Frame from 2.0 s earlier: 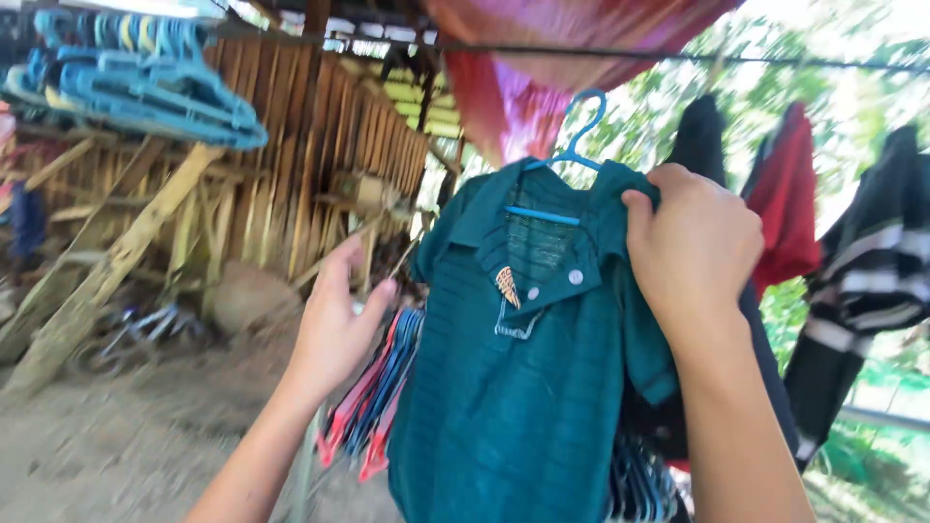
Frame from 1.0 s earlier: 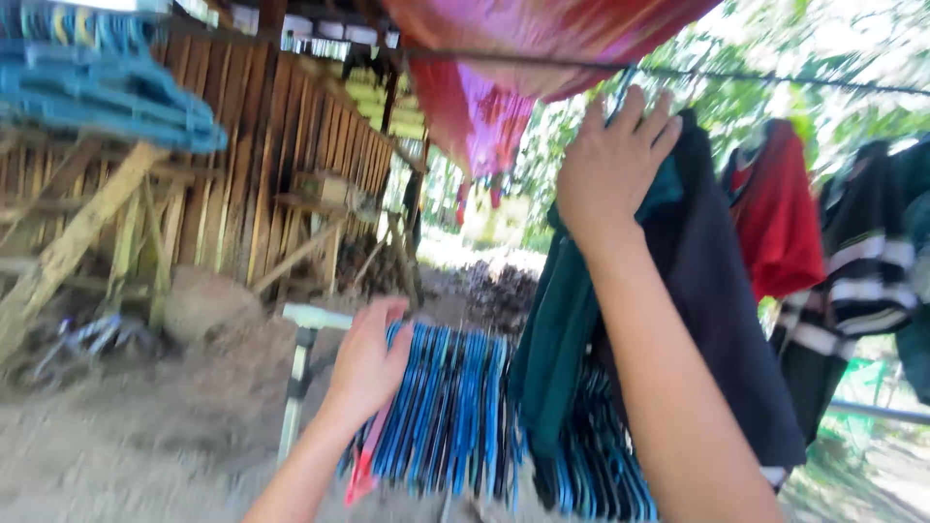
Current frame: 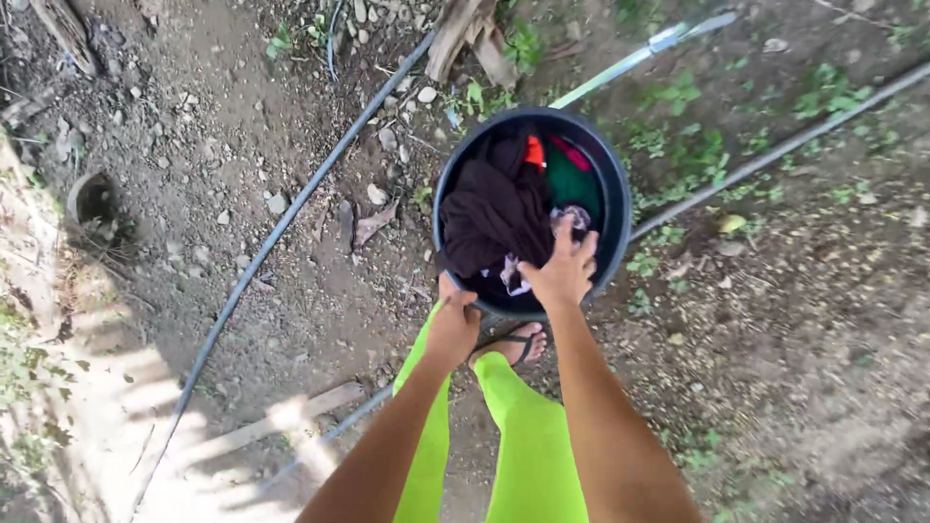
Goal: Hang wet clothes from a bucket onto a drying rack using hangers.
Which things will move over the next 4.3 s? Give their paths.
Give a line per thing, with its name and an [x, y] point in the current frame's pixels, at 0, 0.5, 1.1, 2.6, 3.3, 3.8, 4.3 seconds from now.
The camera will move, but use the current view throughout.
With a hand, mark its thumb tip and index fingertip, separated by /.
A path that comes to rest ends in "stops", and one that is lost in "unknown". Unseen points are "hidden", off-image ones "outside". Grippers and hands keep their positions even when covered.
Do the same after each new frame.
dark garment with pale patterned trim: [501, 232] [456, 220] [447, 219] [430, 240] [531, 259] [552, 177] [552, 263]
black garment with orange stripe: [523, 157] [523, 157] [523, 157] [516, 169] [573, 181] [541, 133] [556, 188]
left hand: [472, 309]/[470, 293] [445, 246]/[427, 212] [425, 239]/[404, 213] [389, 248]/[396, 238] [508, 250]/[526, 238] [545, 230]/[538, 203] [500, 248]/[480, 228]
right hand: [522, 267]/[568, 214] [481, 242]/[501, 203] [596, 230]/[609, 222] [551, 222]/[583, 221] [602, 248]/[616, 236] [523, 211]/[552, 161] [599, 258]/[614, 239]

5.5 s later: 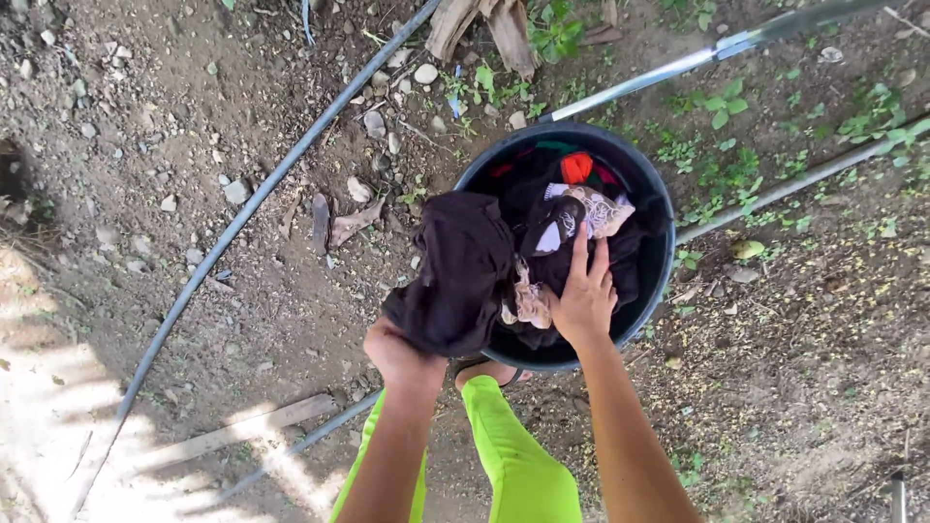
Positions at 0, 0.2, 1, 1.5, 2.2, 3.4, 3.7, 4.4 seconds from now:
small dark leggings: hidden hidden hidden hidden hidden [634, 442] [583, 398] hidden
dark garment with pale patterned trim: [570, 240] [581, 233] [617, 311] stops
left hand: [403, 313]/[413, 282] [422, 300]/[456, 285] [519, 360]/[517, 358] [577, 335]/[540, 277] [555, 323]/[535, 305] [505, 274]/[497, 224] [460, 354]/[455, 304] unknown
right hand: [541, 294]/[587, 227] [558, 301]/[598, 232] [518, 283]/[523, 280] [564, 274]/[567, 256] [510, 282]/[518, 267] outside/[825, 522] [795, 510]/[757, 459] unknown

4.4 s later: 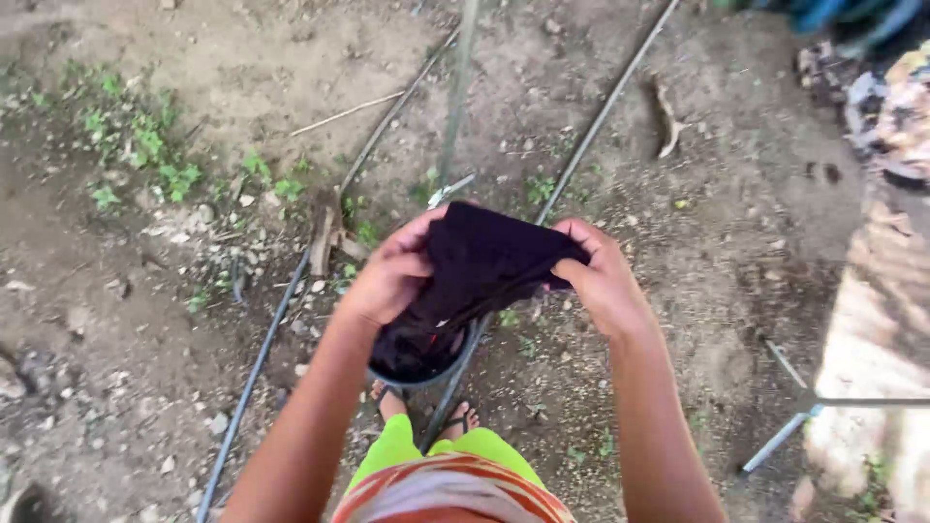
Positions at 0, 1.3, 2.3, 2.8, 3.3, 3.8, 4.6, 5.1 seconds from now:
small dark leggings: [487, 261] [651, 230] [512, 186] [490, 175] [491, 179] [489, 187] [502, 194] [546, 149]
blue plastic hanger: hidden hidden hidden hidden hidden outside [582, 182] [627, 123]
left hand: [436, 260]/[452, 203] [628, 173]/[654, 158] [518, 109]/[541, 77] [511, 108]/[535, 82] [510, 108]/[533, 84] [518, 104]/[526, 99] [512, 135]/[520, 112] [559, 110]/[582, 79]
right hand: [549, 269]/[540, 244] [756, 226]/[755, 205] outside outside/[855, 10] outside [820, 40]/[850, 57] [606, 209]/[613, 208] [599, 190]/[618, 166]

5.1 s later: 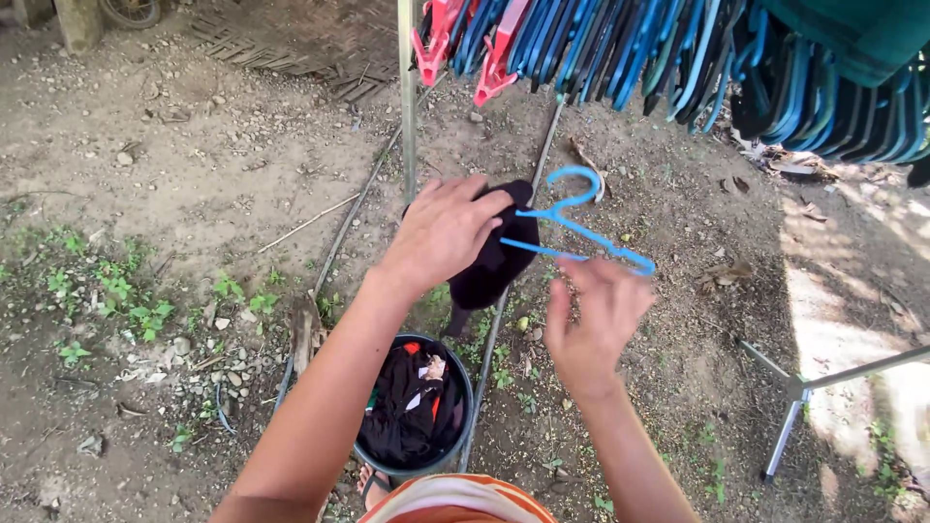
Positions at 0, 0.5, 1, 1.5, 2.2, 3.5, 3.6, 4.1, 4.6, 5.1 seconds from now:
small dark leggings: [491, 254] [471, 291] [496, 324] [497, 313] [585, 79] outside hidden hidden hidden hidden
blue plastic hanger: [552, 225] [482, 223] [491, 290] [508, 268] outside hidden hidden hidden hidden hidden
green and brown striped polo shirt: hidden hidden [376, 391] [376, 391] [376, 391] [376, 391] [376, 391] [376, 391] [376, 391] [281, 338]
dark garment with pale patterned trim: [429, 378] [429, 378] [429, 378] [429, 378] [429, 378] [429, 378] [429, 378] [429, 378] [420, 382] [430, 442]
left hand: [494, 225]/[506, 198] [428, 222]/[436, 200] [430, 289]/[464, 269] [435, 287]/[470, 261] [440, 2]/outside [396, 1]/outside [371, 125]/[374, 112] [353, 425]/[353, 419] [388, 439]/[373, 441] [414, 433]/[395, 417]
right hand: [546, 283]/[555, 260] [524, 369]/[544, 345] [551, 302]/[592, 319] [563, 300]/[554, 280] outside [449, 31]/[440, 15] [412, 193]/[407, 179] [419, 404]/[429, 362] [409, 427]/[410, 403] [358, 399]/[352, 371]

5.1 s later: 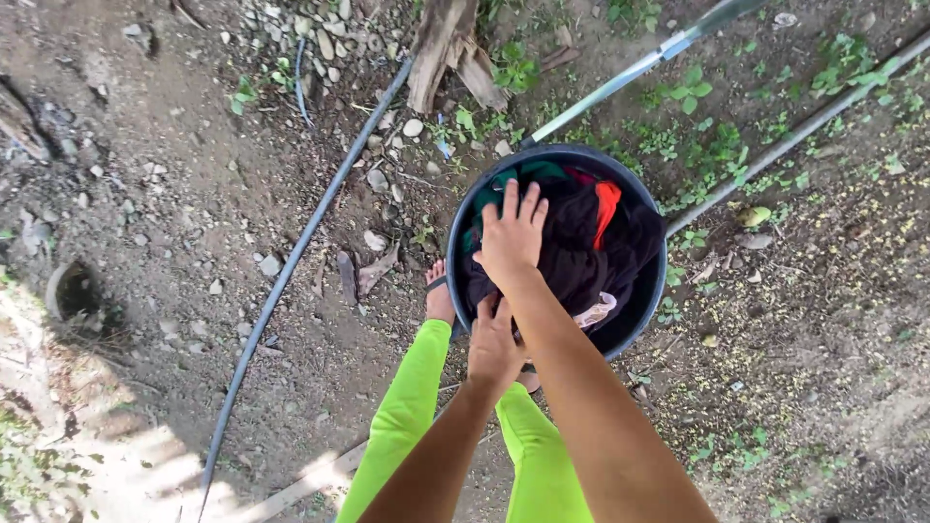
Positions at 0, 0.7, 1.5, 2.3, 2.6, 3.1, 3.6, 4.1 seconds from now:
green and brown striped polo shirt: [491, 200] [616, 341] [728, 440] hidden hidden hidden hidden hidden
left hand: [531, 331]/[517, 293] [486, 283]/[471, 266] [511, 302]/[481, 250] unknown
right hand: [483, 240]/[496, 197] [734, 378]/[692, 337] [724, 444]/[698, 408] unknown

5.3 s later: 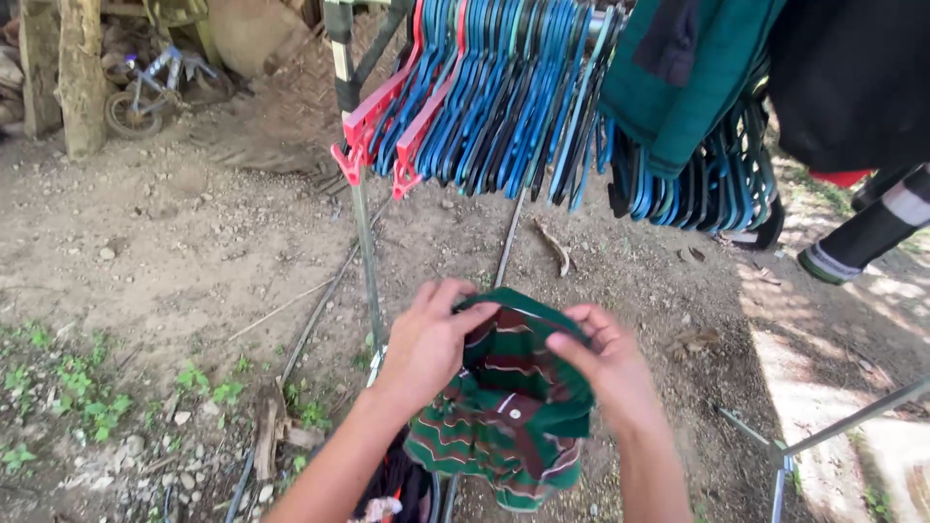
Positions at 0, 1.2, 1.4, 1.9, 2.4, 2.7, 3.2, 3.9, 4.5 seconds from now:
green and brown striped polo shirt: [509, 407] [398, 344] [394, 344] [397, 327] [401, 358] [437, 343] [449, 319] [447, 353] [514, 323]
pale blue plastic hanger: [593, 102] [566, 86] [561, 80] [532, 237] [527, 327] [468, 314] [498, 245] [448, 263] [547, 252]
left hand: [464, 328]/[493, 306] [376, 298]/[402, 256] [377, 298]/[404, 258] [384, 296]/[410, 265] [394, 297]/[416, 267] [438, 321]/[460, 291] [452, 256]/[463, 227] [400, 278]/[410, 246] [390, 305]/[395, 287]
right hand: [547, 348]/[550, 333] [569, 130]/[596, 125] [579, 131]/[585, 128] [575, 293]/[590, 276] [586, 352]/[584, 355] [502, 333]/[508, 331] [452, 388]/[472, 335] [546, 362]/[542, 348] [617, 254]/[612, 234]

